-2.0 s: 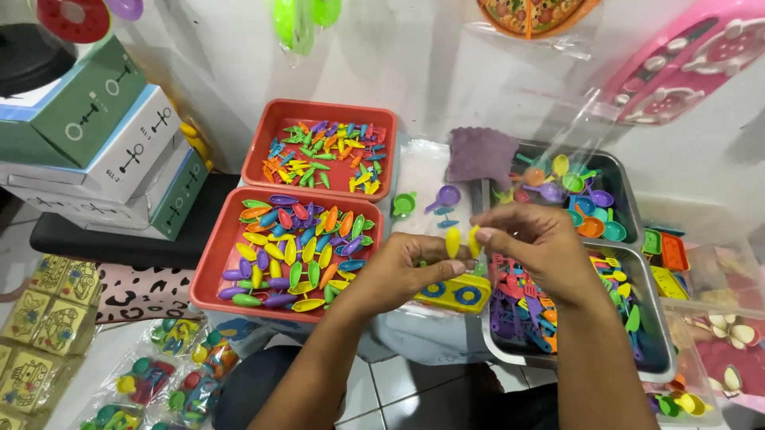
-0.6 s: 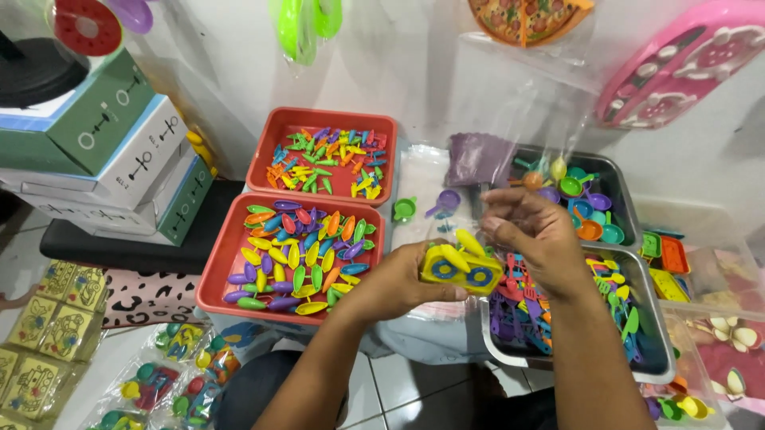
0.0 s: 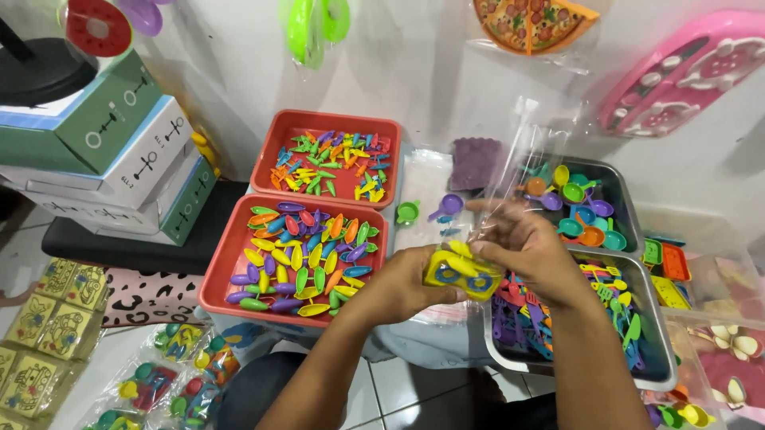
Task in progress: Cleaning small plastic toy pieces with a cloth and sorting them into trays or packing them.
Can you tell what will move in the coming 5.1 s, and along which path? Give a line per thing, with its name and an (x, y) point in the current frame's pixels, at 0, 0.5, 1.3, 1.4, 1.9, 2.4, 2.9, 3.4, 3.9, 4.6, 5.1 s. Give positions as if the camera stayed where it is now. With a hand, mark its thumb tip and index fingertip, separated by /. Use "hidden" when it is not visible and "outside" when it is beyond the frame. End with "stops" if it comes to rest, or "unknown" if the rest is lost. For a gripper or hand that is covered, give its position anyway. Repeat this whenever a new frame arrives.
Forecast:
clear plastic bag: (508, 191) (512, 183) (486, 170) (483, 176) (480, 168) (479, 176) (420, 235) (414, 245) (407, 245) (435, 250) (475, 280)
yellow toy stove: (463, 274) (463, 268) (456, 255) (459, 252) (457, 247) (455, 258) (424, 295) (412, 299) (404, 297) (420, 293) (453, 318)
pair of yellow toy pieces: (460, 258) (460, 256) (454, 255) (454, 253) (449, 249) (450, 251) (413, 300) (402, 307) (396, 304) (411, 296) (409, 318)
pair of blue toy pieces: (447, 225) (447, 225) (447, 225) (447, 225) (447, 225) (447, 225) (447, 225) (470, 207) (500, 184) (454, 233) (536, 276)
left hand: (458, 301)/(461, 272) (460, 291)/(459, 264) (462, 282)/(455, 252) (464, 282)/(456, 248) (464, 276)/(454, 242) (459, 269)/(454, 230) (422, 214)/(431, 198) (425, 215)/(435, 200) (417, 210)/(434, 195) (435, 224)/(452, 211) (469, 297)/(496, 270)
right hand: (474, 252)/(471, 206) (482, 243)/(479, 206) (481, 255)/(474, 204) (472, 265)/(469, 211) (470, 253)/(469, 209) (468, 256)/(467, 225) (465, 248)/(461, 205) (454, 237)/(453, 224) (494, 207)/(536, 174) (462, 238)/(464, 220) (543, 287)/(537, 265)

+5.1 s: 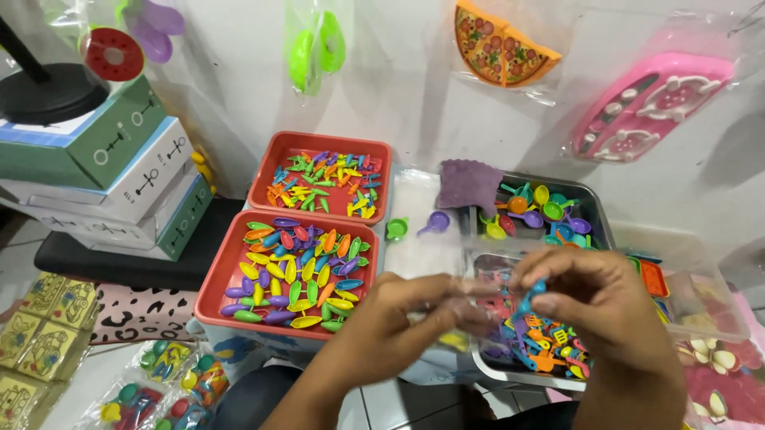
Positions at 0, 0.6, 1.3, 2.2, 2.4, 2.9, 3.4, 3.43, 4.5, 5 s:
clear plastic bag: (472, 301) (428, 302) (435, 300) (429, 277) (446, 252) (508, 227) (507, 228) (508, 228) (502, 218) (496, 223)
yellow toy stove: (452, 338) (418, 357) (419, 355) (424, 344) (431, 320) (461, 299) (453, 298) (453, 298) (455, 289) (455, 289)
pair of yellow toy pieces: (408, 339) (406, 363) (408, 361) (412, 350) (418, 321) hidden hidden hidden hidden (445, 284)
pair of blue toy pieces: (530, 297) (491, 238) (477, 239) (456, 271) (474, 264) (528, 227) (516, 234) (516, 234) (470, 265) (470, 267)
left hand: (466, 317)/(492, 291) (440, 259)/(451, 251) (452, 272)/(458, 260) (436, 252)/(444, 236) (451, 290)/(440, 203) (461, 309)/(462, 280) (452, 308)/(453, 278) (452, 308)/(453, 278) (453, 299)/(454, 272) (458, 304)/(456, 273)
right hand: (536, 308)/(530, 287) (496, 248)/(497, 231) (477, 249)/(482, 229) (441, 302)/(447, 300) (455, 297)/(458, 292) (512, 253)/(508, 211) (529, 239)/(523, 219) (529, 239)/(522, 220) (516, 238)/(506, 214) (489, 270)/(487, 260)

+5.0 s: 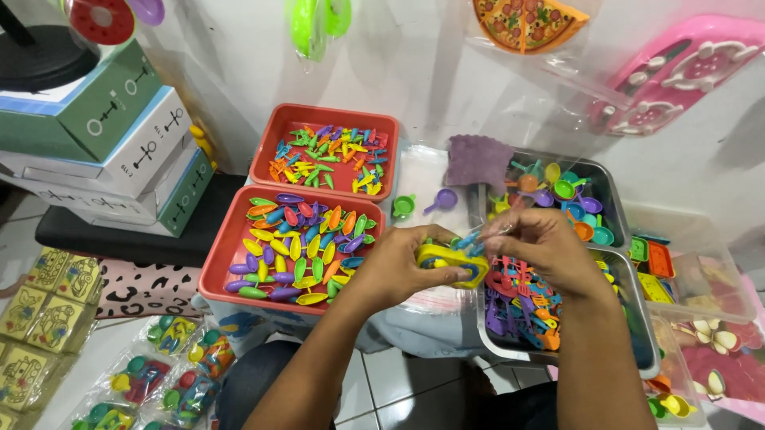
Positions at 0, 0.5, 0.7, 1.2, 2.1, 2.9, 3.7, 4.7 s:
clear plastic bag: (496, 197) (477, 191) (467, 197) (473, 193) (467, 180) (473, 171) (440, 222) (426, 231)
yellow toy stove: (453, 265) (454, 265) (453, 265) (451, 260) (451, 258) (455, 244) (433, 277) (417, 280)
pair of yellow toy pieces: (442, 260) hidden hidden hidden hidden (441, 248) (422, 284) (408, 288)
pair of blue toy pieces: (469, 242) (469, 249) (470, 252) (466, 249) (467, 240) (461, 248) (443, 278) (430, 279)
green toy pot: (403, 207) (403, 207) (403, 207) (403, 207) (403, 207) (403, 207) hidden (521, 144)
left hand: (456, 280)/(454, 249) (456, 287)/(452, 248) (457, 286)/(451, 248) (457, 282)/(455, 245) (451, 255)/(451, 232) (452, 272)/(450, 217) (426, 200)/(439, 179) (430, 204)/(442, 189)
right hand: (488, 245)/(486, 236) (485, 235)/(480, 243) (490, 234)/(483, 229) (482, 243)/(481, 227) (476, 233)/(470, 220) (471, 251)/(469, 212) (456, 280)/(448, 262) (544, 151)/(552, 138)

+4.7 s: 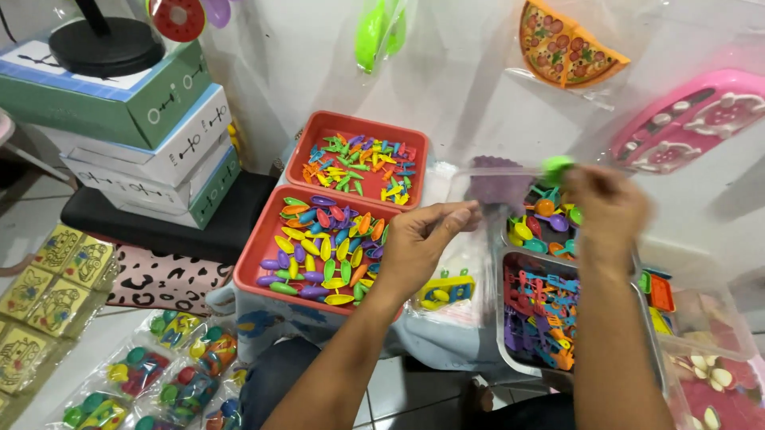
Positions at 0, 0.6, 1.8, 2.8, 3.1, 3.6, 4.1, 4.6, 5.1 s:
clear plastic bag: (457, 245) (506, 244) (471, 241) (462, 250) (481, 232) (433, 185) (479, 213) (490, 248) (549, 236)
yellow toy stove: (445, 291) (472, 290) (454, 291) (438, 295) (474, 281) (447, 239) (455, 258) (469, 272) (481, 282)
pair of yellow toy pieces: (435, 299) hidden (444, 296) hidden hidden (427, 245) hidden hidden hidden
pair of blue toy pieces: (458, 291) hidden hidden hidden hidden (454, 237) (456, 263) (465, 268) (475, 273)
green toy pot: (557, 170) (543, 214) (471, 233) (440, 279) (462, 259) (419, 205) (440, 231) (465, 248) (477, 258)
purple toy pan: (481, 213) (481, 213) (481, 213) (481, 213) (481, 213) (481, 213) (563, 208) (728, 198) (711, 178)
left hand: (464, 219)/(475, 206) (500, 250)/(508, 235) (471, 217)/(480, 202) (469, 215)/(484, 201) (486, 291)/(484, 204) (451, 220)/(444, 192) (461, 257)/(457, 232) (473, 273)/(478, 253) (482, 284)/(483, 268)
right hand: (571, 178)/(580, 167) (543, 222)/(567, 219) (483, 251)/(482, 227) (460, 286)/(453, 260) (487, 260)/(484, 250) (507, 222)/(510, 202) (465, 220)/(465, 216) (725, 215)/outside (647, 207)/(695, 193)

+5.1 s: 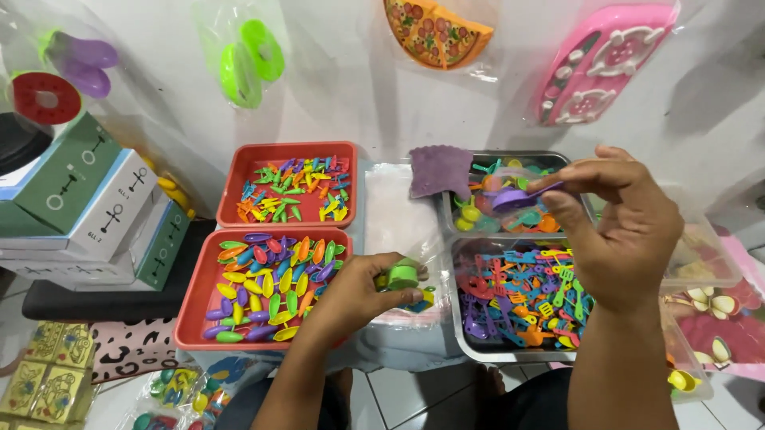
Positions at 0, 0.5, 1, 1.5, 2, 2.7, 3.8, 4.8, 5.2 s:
clear plastic bag: (460, 245) (444, 247) (421, 222) (408, 214) (406, 219) (400, 241) (438, 257) (394, 234) (388, 244)
yellow toy stove: (415, 299) (414, 294) (410, 285) (399, 272) (402, 277) (395, 263) (446, 288) (406, 263) (395, 269)
pair of yellow toy pieces: hidden hidden hidden (387, 278) (387, 284) hidden (428, 291) (392, 267) (385, 276)
pair of blue toy pieces: (403, 293) (414, 296) (414, 284) (412, 274) (414, 279) hidden (457, 288) (417, 248) (408, 257)
green toy pot: (403, 277) (394, 265) (386, 253) (388, 255) (386, 262) (384, 255) (419, 261) (377, 231) (370, 238)
purple toy pan: (512, 199) (442, 233) (409, 264) (400, 265) (402, 267) (395, 263) (439, 269) (387, 228) (365, 240)
left hand: (414, 302)/(416, 283) (414, 286)/(417, 263) (406, 271)/(402, 244) (376, 231)/(397, 219) (366, 226)/(381, 227) (365, 228)/(325, 189) (417, 298)/(419, 233) (370, 234)/(403, 226) (379, 243)/(397, 219)
right hand: (538, 201)/(574, 182) (543, 202)/(578, 145) (435, 247)/(431, 224) (445, 231)/(437, 228) (446, 231)/(437, 229) (448, 224)/(461, 214) (476, 226)/(480, 210) (428, 255)/(434, 202) (374, 296)/(397, 198)

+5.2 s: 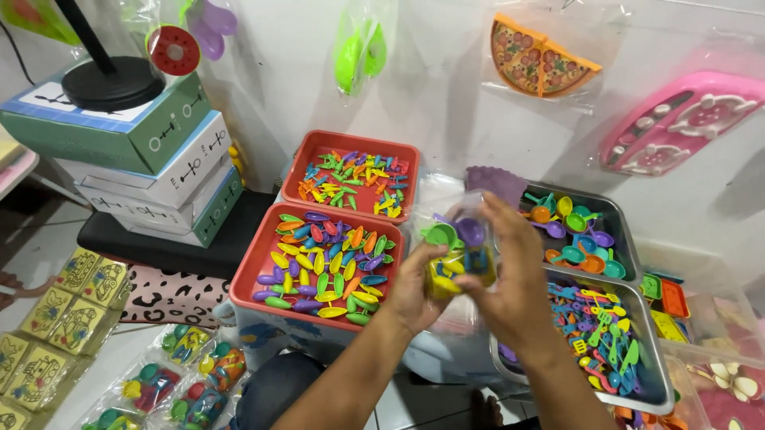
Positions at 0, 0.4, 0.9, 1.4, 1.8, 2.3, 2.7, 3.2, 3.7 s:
clear plastic bag: (457, 245) (462, 243) (469, 249) (468, 248) (457, 244) (500, 242) (250, 330) outside outside
yellow toy stove: (460, 270) (452, 274) (463, 280) (470, 284) (466, 272) (498, 272) (276, 362) outside outside
pair of blue toy pieces: (475, 260) hidden hidden hidden (475, 264) (509, 268) (289, 350) hidden hidden
green toy pot: (440, 236) (446, 247) (460, 253) (459, 247) (440, 237) (478, 237) (217, 339) outside outside
purple toy pan: (470, 232) hidden hidden hidden (471, 232) (514, 233) (265, 310) outside outside
left hand: (442, 243)/(459, 224) (421, 239)/(472, 227) (440, 244)/(488, 232) (460, 249)/(481, 222) (448, 245)/(459, 239) (501, 283)/(490, 256) (257, 390)/(242, 336) outside outside
right hand: (452, 289)/(479, 202) (436, 297)/(439, 216) (457, 309)/(447, 221) (463, 317)/(454, 221) (496, 240)/(554, 191) (519, 253)/(518, 245) (450, 388)/(437, 347) outside (372, 423)/(365, 406)

